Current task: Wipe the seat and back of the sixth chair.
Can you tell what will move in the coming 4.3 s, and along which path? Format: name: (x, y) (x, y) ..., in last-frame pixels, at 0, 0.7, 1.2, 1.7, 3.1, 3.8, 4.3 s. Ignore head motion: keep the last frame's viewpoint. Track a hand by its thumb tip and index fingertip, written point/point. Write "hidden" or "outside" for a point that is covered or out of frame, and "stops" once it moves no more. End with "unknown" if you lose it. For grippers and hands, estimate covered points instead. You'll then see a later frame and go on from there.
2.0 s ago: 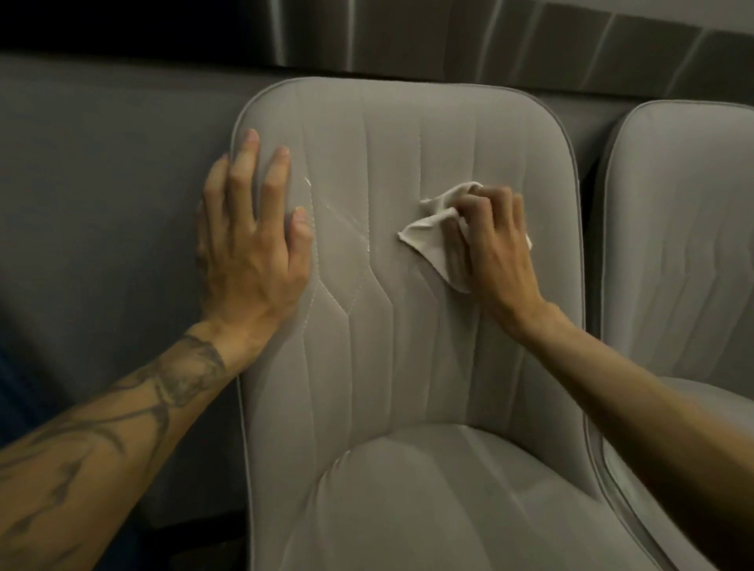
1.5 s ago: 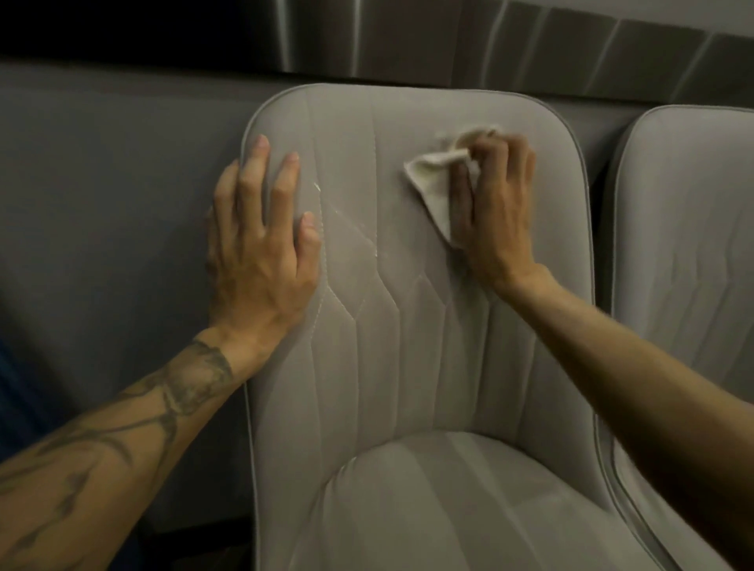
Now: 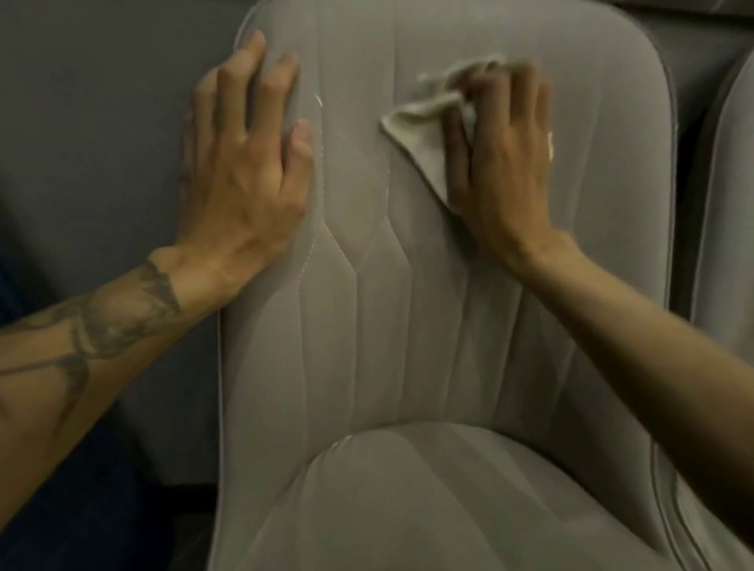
white cleaning cloth: (448, 124) (403, 350) (415, 361) (398, 251) (340, 154) (322, 273) (306, 346)
left hand: (294, 122)/(276, 59) (294, 121)/(279, 60) (295, 123)/(280, 62) (268, 147)/(252, 82) (252, 140)/(249, 82) (247, 137)/(246, 85) (246, 139)/(248, 86)
right hand: (459, 97)/(472, 93) (403, 349)/(394, 326) (412, 364)/(396, 339) (402, 244)/(405, 223) (336, 136)/(346, 121) (322, 276)/(331, 252) (301, 349)/(313, 321)

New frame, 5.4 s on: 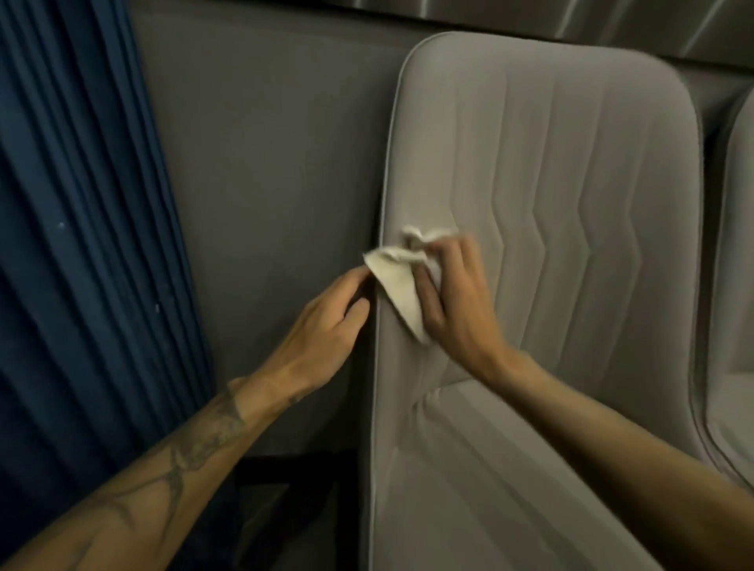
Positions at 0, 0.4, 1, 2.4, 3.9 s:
white cleaning cloth: (408, 277) (417, 359) (566, 415) outside hidden
left hand: (368, 296)/(377, 263) (391, 323)/(373, 293) (388, 334)/(373, 304) outside unknown
right hand: (418, 267)/(420, 258) (418, 339)/(420, 337) (589, 420)/(595, 411) (647, 509)/(621, 506) unknown

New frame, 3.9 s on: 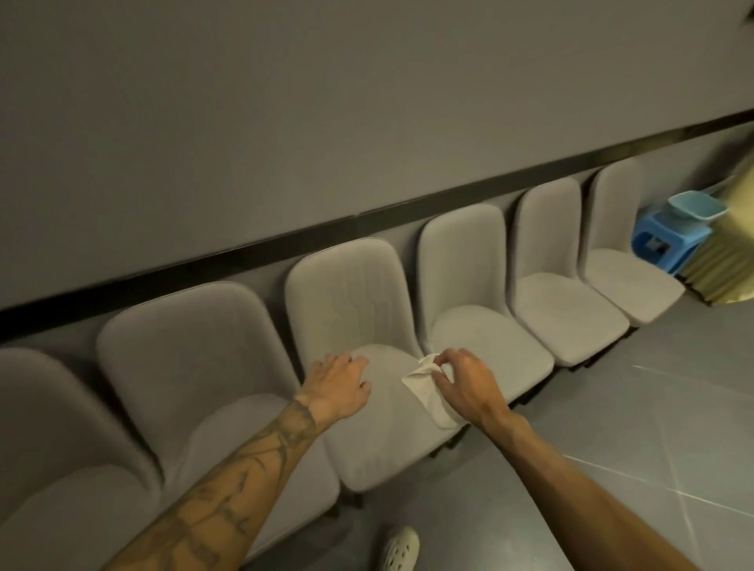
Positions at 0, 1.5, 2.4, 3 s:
white cleaning cloth: (431, 389) (742, 203) outside (750, 179)
left hand: (370, 379)/(365, 357) (708, 203)/(687, 203) outside (736, 176)/(717, 178)
right hand: (434, 372)/(438, 367) (746, 193)/(741, 193) outside (748, 172)/(743, 171)

